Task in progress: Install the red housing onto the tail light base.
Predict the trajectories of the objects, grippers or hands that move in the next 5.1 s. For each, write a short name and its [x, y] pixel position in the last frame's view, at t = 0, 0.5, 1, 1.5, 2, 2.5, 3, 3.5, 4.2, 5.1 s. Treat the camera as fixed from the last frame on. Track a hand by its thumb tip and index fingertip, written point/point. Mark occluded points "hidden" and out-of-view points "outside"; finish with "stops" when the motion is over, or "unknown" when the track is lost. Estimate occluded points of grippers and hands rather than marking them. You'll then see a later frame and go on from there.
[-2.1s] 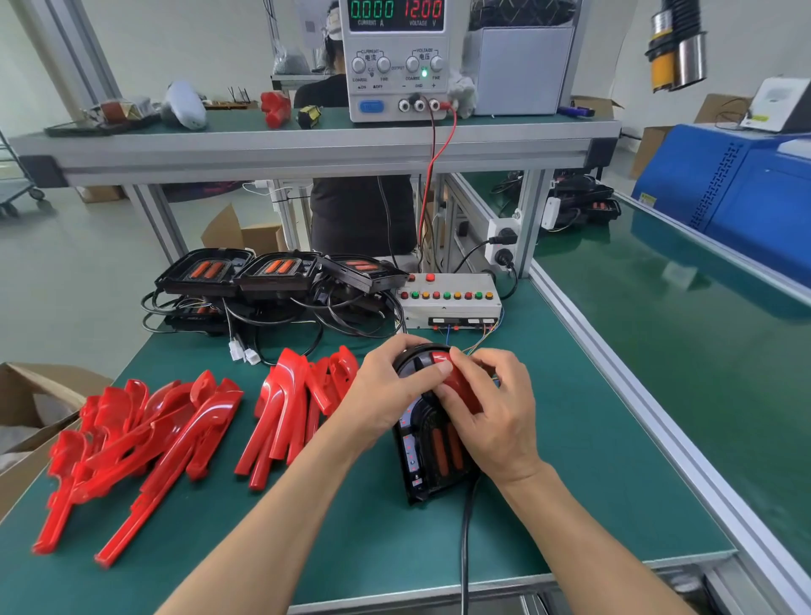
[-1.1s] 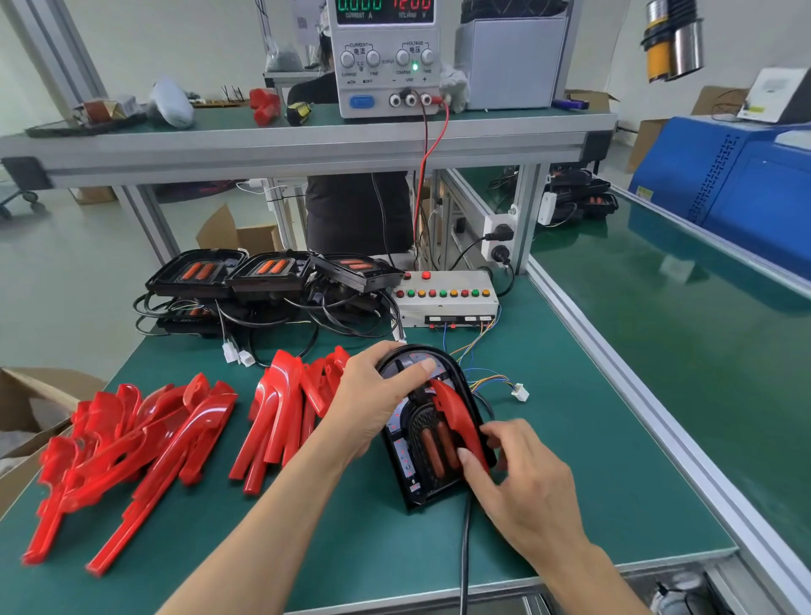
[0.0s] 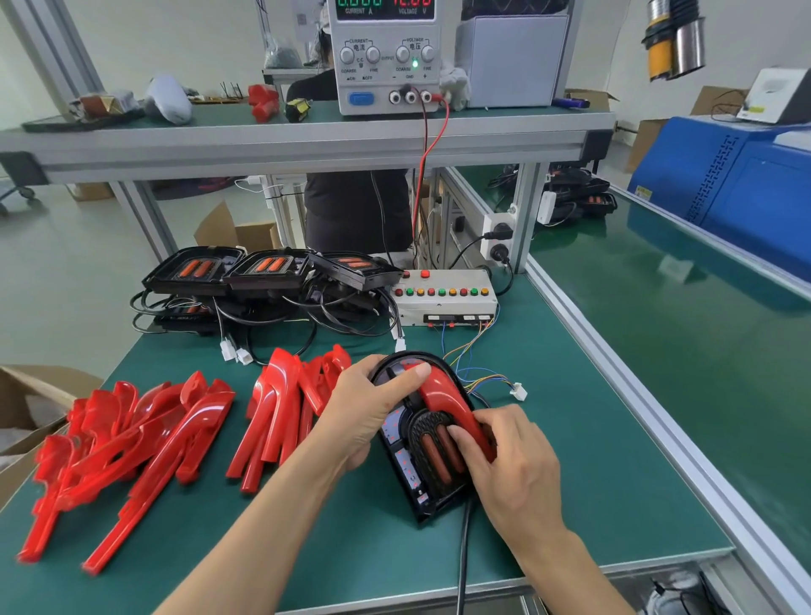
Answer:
black tail light base: [428, 440] [426, 454] [414, 463] [411, 463] [412, 449] [411, 452] [413, 460] [418, 457] [423, 454] [422, 452]
curved red housing piece: [450, 401] [440, 405] [420, 413] [411, 412] [409, 404] [404, 423] [404, 429] [407, 423] [412, 420] [409, 415]
black tail light cable with white plug: [463, 555] [475, 563] [480, 563] [478, 561] [479, 556] [490, 555] [503, 558] [500, 557] [500, 557] [488, 551]
left hand: [431, 371]/[418, 369] [419, 391]/[409, 390] [411, 405]/[410, 394] [405, 411]/[400, 395] [387, 413]/[383, 385] [388, 440]/[383, 396] [387, 443]/[377, 410] [386, 438]/[381, 403] [383, 436]/[391, 426] [385, 432]/[389, 410]
right hand: [459, 426]/[476, 423] [453, 425]/[468, 421] [438, 418]/[445, 414] [438, 420]/[433, 403] [469, 412]/[451, 407] [461, 405]/[451, 383] [457, 405]/[448, 388] [458, 398]/[451, 391] [455, 395]/[449, 395] [422, 413]/[433, 374]

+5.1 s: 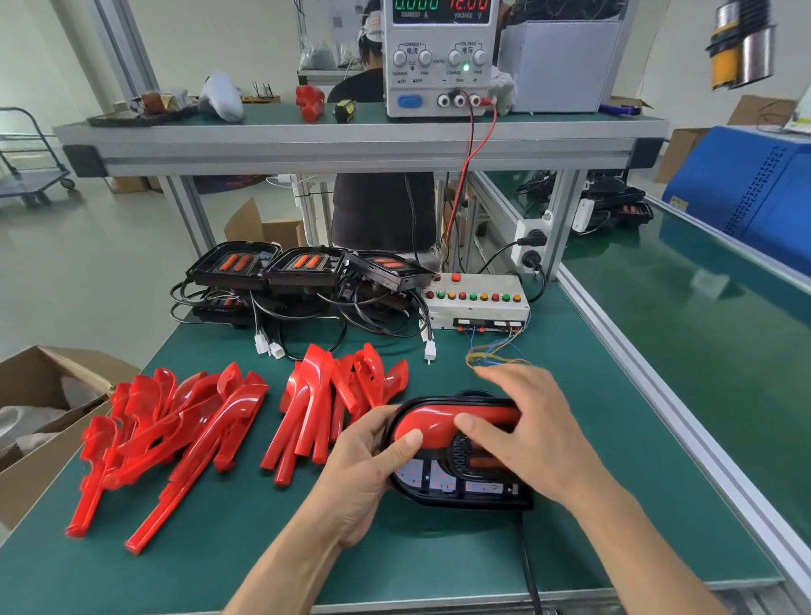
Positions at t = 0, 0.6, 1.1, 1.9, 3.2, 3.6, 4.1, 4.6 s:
black tail light base: [459, 457] [463, 459] [464, 456] [469, 455] [506, 437] [482, 425] stops
curved red housing piece: [446, 418] [441, 416] [442, 411] [442, 404] [515, 392] [493, 387] stops
curved red housing piece: [205, 445] [205, 445] [205, 445] [205, 445] [205, 445] [205, 445] [205, 416] [295, 384]
black tail light cable with white plug: [526, 562] [522, 566] [520, 562] [524, 562] [585, 558] [615, 478] stops
left hand: [423, 434]/[426, 412] [438, 433]/[435, 404] [426, 419]/[433, 399] [424, 408]/[431, 394] [385, 399]/[385, 408] [226, 417]/[227, 425] [210, 435]/[192, 442] [308, 401]/[301, 387]
right hand: [461, 417]/[469, 379] [429, 423]/[444, 412] [427, 412]/[449, 411] [430, 401]/[457, 415] [543, 421]/[536, 444] [511, 411]/[512, 439] [508, 413]/[512, 442] [510, 419]/[512, 434]

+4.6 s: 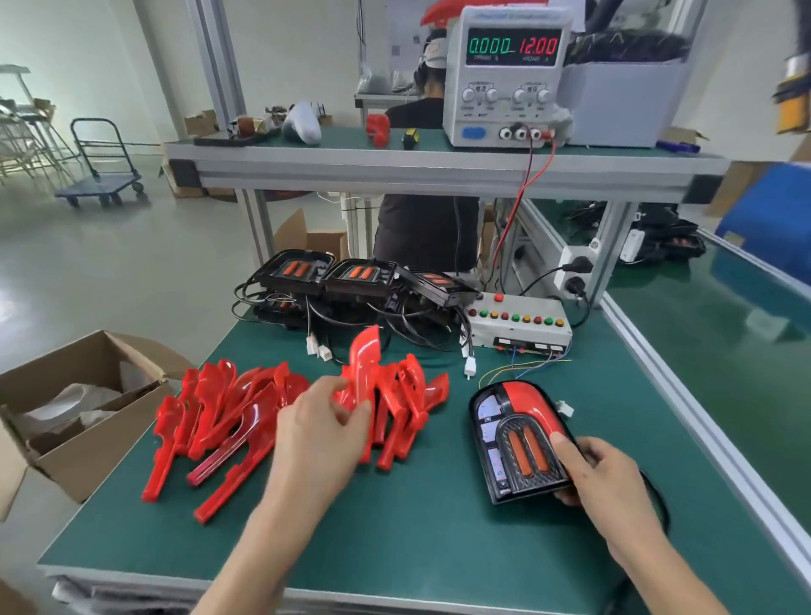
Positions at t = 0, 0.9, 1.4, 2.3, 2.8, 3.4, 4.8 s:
black tail light base: [522, 441] [524, 436] [523, 431] [524, 408] [519, 412] [514, 415] [504, 430]
curved red housing piece: [536, 406] [547, 409] [545, 401] [545, 379] [539, 382] [535, 384] [524, 399]
curved red housing piece: [364, 380] [514, 409] [506, 409] [500, 395] [495, 404] [489, 407] [481, 423]
black tail light cable with white plug: [661, 507] [663, 509] [650, 509] [641, 506] [638, 507] [633, 509] [626, 510]
left hand: [364, 400]/[357, 386] [512, 441]/[489, 402] [500, 412]/[483, 418] [501, 406]/[498, 401] [479, 380]/[486, 377] [461, 373]/[481, 378] [462, 387]/[469, 396]
right hand: [551, 439]/[551, 455] [557, 445]/[552, 452] [563, 434]/[549, 441] [515, 448]/[522, 434] [510, 462]/[522, 440] [499, 468]/[519, 443] [496, 479]/[509, 454]

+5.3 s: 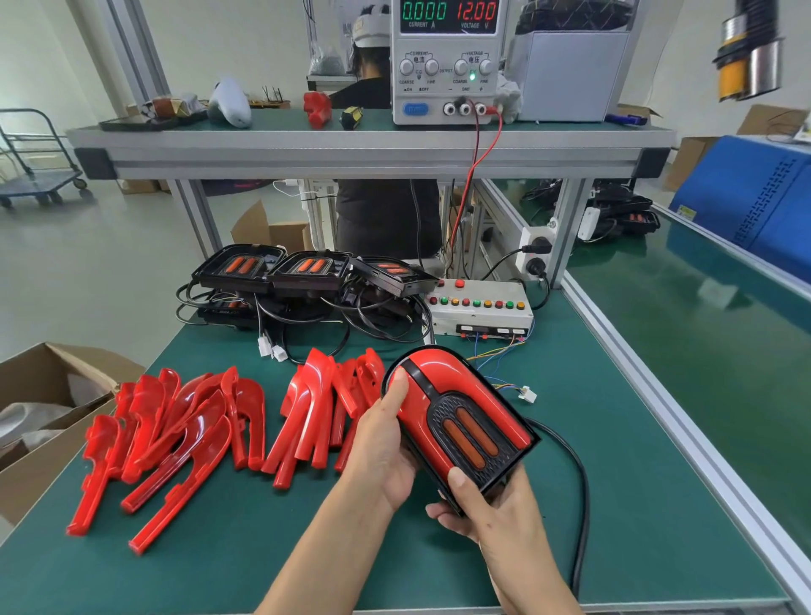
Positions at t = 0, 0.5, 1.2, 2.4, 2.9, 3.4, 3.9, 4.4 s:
black tail light base: [460, 421] [457, 420] [464, 424] [462, 458] [457, 476] [458, 473] [465, 473] [470, 477]
curved red housing piece: [479, 387] [477, 387] [483, 391] [479, 415] [471, 429] [472, 427] [471, 411] [469, 408]
curved red housing piece: [419, 422] [420, 424] [427, 427] [433, 466] [426, 487] [427, 484] [433, 483] [438, 483]
black tail light cable with white plug: [585, 495] [585, 493] [588, 497] [589, 475] [588, 475] [573, 455] [584, 576] [584, 579]
left hand: [407, 371]/[433, 384] [412, 372]/[426, 383] [435, 403]/[439, 398] [434, 379]/[418, 390] [460, 408]/[445, 410] [459, 414]/[441, 397] [472, 401]/[462, 406] [458, 411]/[465, 409]
right hand: [449, 476]/[467, 443] [446, 474]/[463, 443] [454, 463]/[473, 450] [511, 436]/[486, 435] [501, 446]/[477, 436] [497, 447]/[477, 440] [470, 421]/[474, 438] [463, 414]/[463, 429]

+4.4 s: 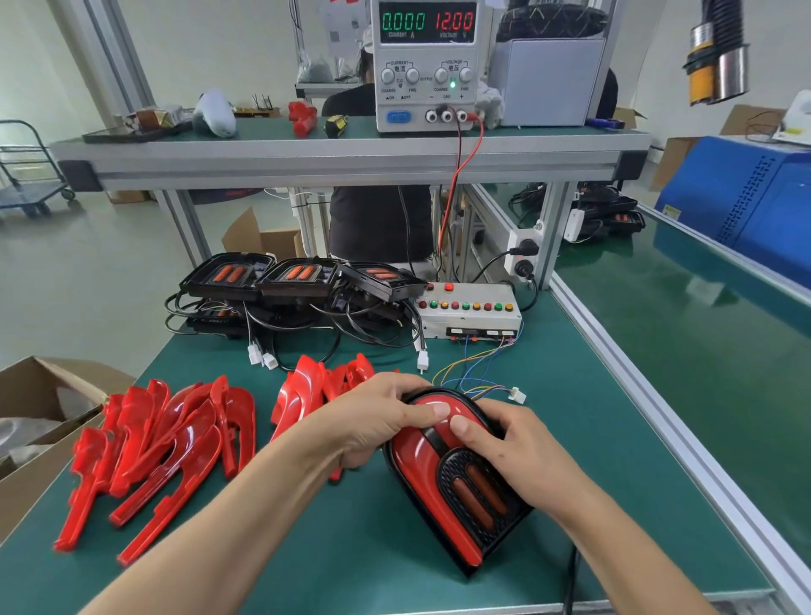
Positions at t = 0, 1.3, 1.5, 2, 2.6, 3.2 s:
black tail light base: [459, 479] [457, 482] [460, 474] [463, 457] [464, 459] [463, 448]
curved red housing piece: [456, 411] [450, 425] [448, 421] [469, 417] [470, 414] [481, 395]
curved red housing piece: [427, 487] [423, 488] [427, 481] [431, 467] [434, 469] [438, 456]
black tail light cable with white plug: [572, 577] [569, 574] [569, 573] [567, 578] [573, 474] [568, 575]
left hand: [446, 414]/[453, 412] [430, 408]/[449, 410] [434, 400]/[442, 410] [449, 384]/[455, 387] [457, 384]/[462, 383] [445, 387]/[456, 373]
right hand: [450, 417]/[452, 432] [430, 400]/[430, 426] [433, 388]/[453, 427] [458, 377]/[442, 401] [465, 375]/[447, 389] [452, 391]/[471, 372]

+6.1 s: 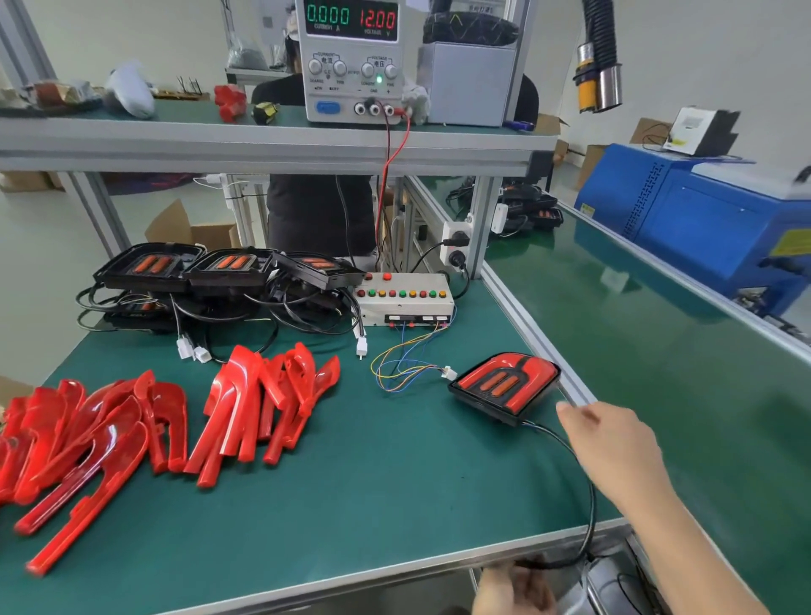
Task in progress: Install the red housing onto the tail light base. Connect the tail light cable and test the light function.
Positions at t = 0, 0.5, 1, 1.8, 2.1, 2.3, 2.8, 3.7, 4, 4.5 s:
black tail light cable with white plug: [592, 514] hidden hidden [613, 484] [607, 475] [606, 476] [611, 472] [617, 475] [618, 472] [608, 457]
white test connector with colored wires: [449, 373] [449, 373] [449, 373] [449, 373] [446, 369] [433, 352] [408, 354] [407, 364] [410, 364] [405, 372]

